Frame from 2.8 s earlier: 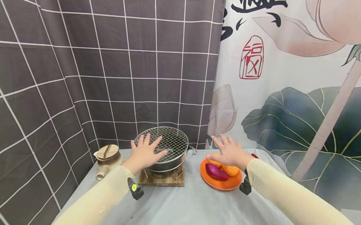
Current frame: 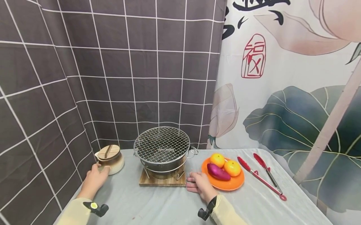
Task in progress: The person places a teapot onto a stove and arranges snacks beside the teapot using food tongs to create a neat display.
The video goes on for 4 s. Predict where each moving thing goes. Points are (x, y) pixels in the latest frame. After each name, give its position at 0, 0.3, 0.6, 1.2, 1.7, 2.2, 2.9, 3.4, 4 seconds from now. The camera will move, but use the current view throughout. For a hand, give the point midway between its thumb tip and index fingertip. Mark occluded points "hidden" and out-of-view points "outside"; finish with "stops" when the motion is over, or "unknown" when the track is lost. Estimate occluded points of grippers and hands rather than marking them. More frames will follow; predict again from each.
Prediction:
left hand: (103, 166) (103, 167) (104, 168) (109, 169) stops

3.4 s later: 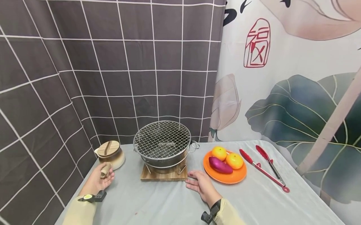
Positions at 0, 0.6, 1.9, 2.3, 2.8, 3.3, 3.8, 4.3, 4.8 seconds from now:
ceramic teapot with wooden lid: (111, 156) (111, 155) (111, 155) (112, 152) (113, 144) (115, 134) (115, 128) (116, 125) (119, 122)
left hand: (110, 166) (109, 166) (111, 164) (112, 160) (112, 153) (113, 144) (112, 136) (113, 133) (117, 130)

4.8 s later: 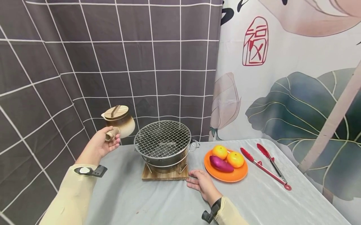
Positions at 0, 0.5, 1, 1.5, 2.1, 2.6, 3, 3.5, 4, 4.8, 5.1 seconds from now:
ceramic teapot with wooden lid: (119, 122) (125, 119) (132, 119) (138, 120) (144, 120) (147, 119) stops
left hand: (117, 130) (122, 128) (129, 128) (136, 128) (141, 129) (143, 127) (143, 127) (143, 127) (144, 128) stops

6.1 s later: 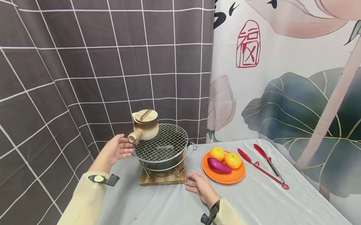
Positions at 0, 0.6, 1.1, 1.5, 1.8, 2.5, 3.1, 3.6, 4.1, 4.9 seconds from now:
left hand: (128, 138) (119, 148) (123, 162) (128, 170) (131, 175) (134, 178) stops
right hand: (191, 177) (191, 177) (191, 177) (191, 177) (191, 177) (191, 177) (191, 176) (194, 173) (202, 163) (232, 152)

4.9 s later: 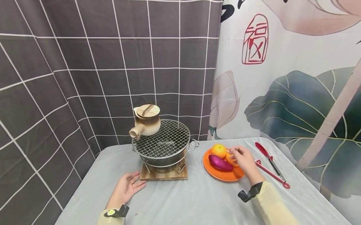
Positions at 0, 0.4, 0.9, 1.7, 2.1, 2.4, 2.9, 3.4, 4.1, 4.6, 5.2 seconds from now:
right hand: (234, 150) (247, 152) (261, 153) (266, 163) (266, 164) (267, 165) (267, 167) (268, 166) (271, 162) (271, 160) (272, 159)

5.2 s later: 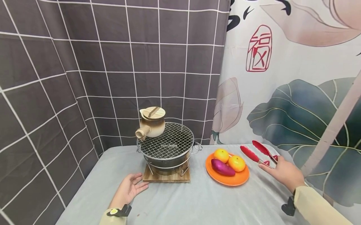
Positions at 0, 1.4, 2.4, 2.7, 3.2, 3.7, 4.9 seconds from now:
red and steel food tongs: (272, 163) (264, 172) (262, 173) (261, 173) (262, 171) (261, 165) (243, 145)
orange mandarin: (237, 163) (237, 163) (237, 163) (237, 163) (237, 160) (237, 155) (220, 137)
right hand: (274, 164) (266, 173) (264, 176) (263, 176) (264, 175) (264, 168) (244, 149)

